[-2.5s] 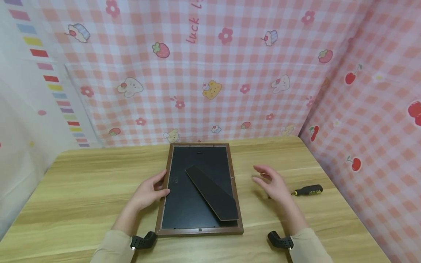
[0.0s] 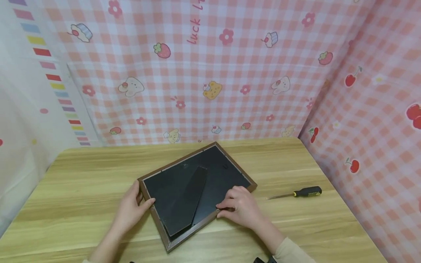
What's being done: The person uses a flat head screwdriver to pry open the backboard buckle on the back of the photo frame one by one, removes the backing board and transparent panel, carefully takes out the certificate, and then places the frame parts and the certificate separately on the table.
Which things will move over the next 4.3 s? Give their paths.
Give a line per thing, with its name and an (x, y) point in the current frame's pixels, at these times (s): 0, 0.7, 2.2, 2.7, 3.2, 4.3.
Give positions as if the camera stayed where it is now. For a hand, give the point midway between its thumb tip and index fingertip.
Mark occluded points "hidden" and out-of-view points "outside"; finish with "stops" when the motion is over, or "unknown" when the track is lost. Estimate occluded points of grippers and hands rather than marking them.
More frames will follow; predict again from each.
right hand: (215, 208) (223, 197) (204, 181) (198, 180) stops

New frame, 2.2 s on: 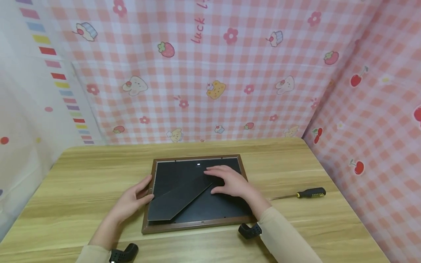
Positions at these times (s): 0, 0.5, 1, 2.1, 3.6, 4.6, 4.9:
right hand: (207, 180) (201, 179) (201, 178) (201, 178) (220, 168) (246, 172) (245, 173)

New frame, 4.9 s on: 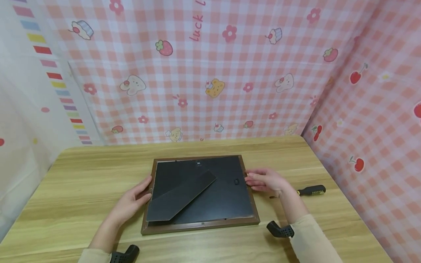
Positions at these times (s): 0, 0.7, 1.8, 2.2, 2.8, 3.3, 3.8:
black backing board with stand: (199, 190) (200, 190) (200, 189) (204, 188) (204, 188) (204, 185) (216, 173)
right hand: (245, 171) (242, 173) (241, 174) (244, 172) (245, 171) (245, 166) (257, 158)

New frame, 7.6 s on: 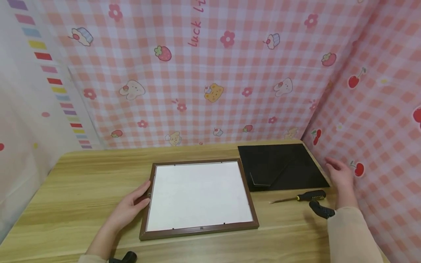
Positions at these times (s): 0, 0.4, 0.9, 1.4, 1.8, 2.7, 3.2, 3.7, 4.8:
brown wooden photo frame: (198, 197) (198, 197) (198, 197) (198, 197) (198, 197) (198, 197) (199, 199) (196, 213) (195, 219)
pink-bordered certificate with white back: (198, 196) (198, 196) (198, 196) (198, 196) (198, 196) (198, 194) (199, 197) (196, 212) (195, 216)
left hand: (153, 187) (153, 187) (153, 186) (153, 186) (153, 186) (153, 187) (152, 191) (146, 204) (147, 199)
right hand: (320, 159) (287, 163) (264, 175) (266, 171) (266, 166) (239, 187) (239, 193) (240, 206) (228, 190)

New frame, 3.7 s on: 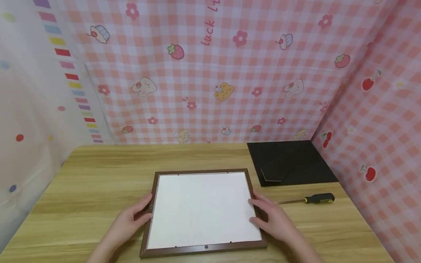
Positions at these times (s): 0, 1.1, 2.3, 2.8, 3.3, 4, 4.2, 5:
pink-bordered certificate with white back: (203, 209) (202, 213) (202, 215) (203, 215) (203, 214) (203, 212) (205, 211) (214, 171)
right hand: (246, 206) (235, 189) (234, 193) (236, 189) (235, 193) (237, 184) (242, 175) (261, 154)

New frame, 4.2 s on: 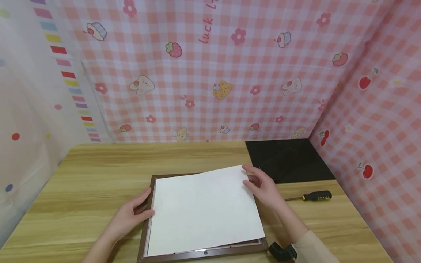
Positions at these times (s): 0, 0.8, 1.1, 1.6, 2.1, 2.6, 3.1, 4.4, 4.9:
pink-bordered certificate with white back: (204, 209) (212, 170) (223, 147) (207, 187) (207, 193) (207, 193) (207, 193) (221, 148) (223, 142)
right hand: (240, 173) (260, 152) (264, 153) (226, 216) (221, 214) (220, 167) (216, 157) (248, 147) (243, 158)

